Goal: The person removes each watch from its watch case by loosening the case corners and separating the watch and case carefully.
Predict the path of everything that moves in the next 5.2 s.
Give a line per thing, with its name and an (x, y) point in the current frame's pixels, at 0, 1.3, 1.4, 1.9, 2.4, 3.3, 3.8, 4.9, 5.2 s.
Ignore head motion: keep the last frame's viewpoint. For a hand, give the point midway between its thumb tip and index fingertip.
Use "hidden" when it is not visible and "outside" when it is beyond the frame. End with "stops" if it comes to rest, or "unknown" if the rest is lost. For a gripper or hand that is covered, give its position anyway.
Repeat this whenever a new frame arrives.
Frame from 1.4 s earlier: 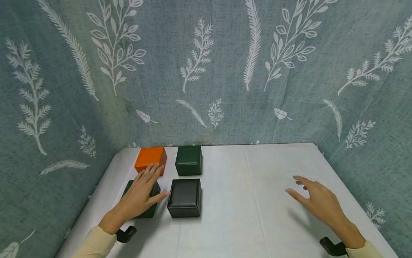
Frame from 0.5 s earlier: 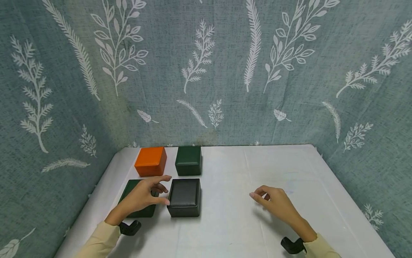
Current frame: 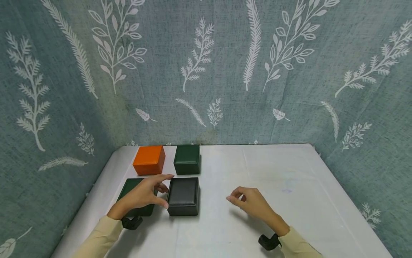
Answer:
black watch case: (183, 196) (183, 197) (183, 197) (183, 196) (188, 196) (214, 196) (226, 197) (243, 203) (243, 204)
left hand: (167, 189) (166, 191) (166, 192) (166, 191) (171, 190) (196, 189) (210, 193) (226, 198) (227, 200)
right hand: (223, 198) (191, 210) (191, 210) (190, 208) (195, 208) (219, 208) (232, 209) (249, 217) (250, 218)

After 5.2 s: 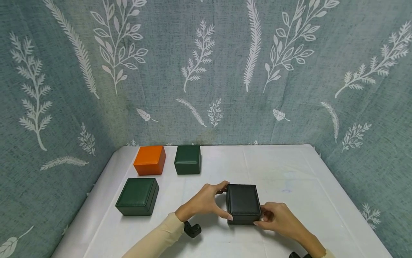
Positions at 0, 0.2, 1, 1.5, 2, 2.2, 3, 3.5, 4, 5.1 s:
right hand: (250, 218) (250, 218) (252, 200) (248, 201) (246, 201) (246, 201) (247, 195) (247, 192) (247, 187) (249, 179)

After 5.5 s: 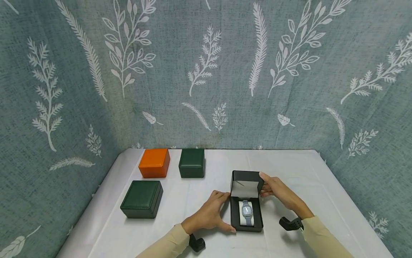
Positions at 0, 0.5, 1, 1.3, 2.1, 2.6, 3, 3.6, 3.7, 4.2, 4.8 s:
left hand: (228, 209) (228, 209) (227, 209) (227, 209) (228, 209) (227, 208) (227, 206) (235, 211) stops
right hand: (252, 179) (253, 179) (257, 187) (255, 199) (252, 208) stops

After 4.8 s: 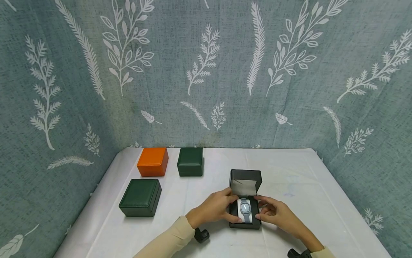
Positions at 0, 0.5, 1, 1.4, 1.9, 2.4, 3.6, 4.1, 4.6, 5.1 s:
gray-blue wristwatch: (245, 208) (245, 207) (245, 207) (246, 208) (246, 209) (246, 205) (249, 204) (249, 203) (251, 202) (253, 201)
left hand: (235, 210) (235, 209) (235, 209) (236, 209) (236, 207) (237, 206) (240, 204) stops
right hand: (250, 205) (249, 204) (249, 205) (249, 205) (249, 205) (250, 205) (243, 203) stops

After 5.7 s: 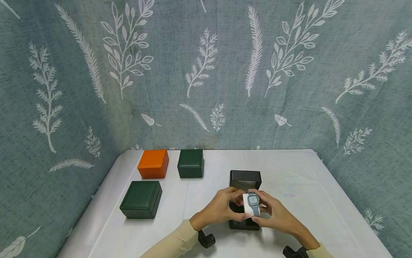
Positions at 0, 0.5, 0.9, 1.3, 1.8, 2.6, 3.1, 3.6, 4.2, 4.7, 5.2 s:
gray-blue wristwatch: (254, 201) (253, 201) (253, 202) (260, 198) (270, 198) (280, 199) (283, 197) (286, 196) (289, 199) stops
right hand: (244, 201) (245, 201) (246, 202) (253, 199) (262, 199) (272, 200) (277, 199) (281, 200) (286, 198) stops

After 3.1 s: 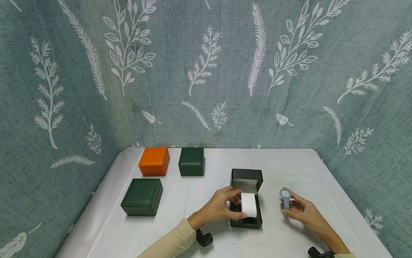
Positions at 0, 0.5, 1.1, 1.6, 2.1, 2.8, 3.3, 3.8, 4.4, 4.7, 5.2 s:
gray-blue wristwatch: (285, 196) (288, 195) (291, 198) (291, 197) (292, 198) (294, 199) stops
right hand: (278, 197) (282, 199) (287, 197) (288, 197) (290, 197) (291, 195) (291, 195) (291, 192) (273, 197) (265, 199) (255, 203)

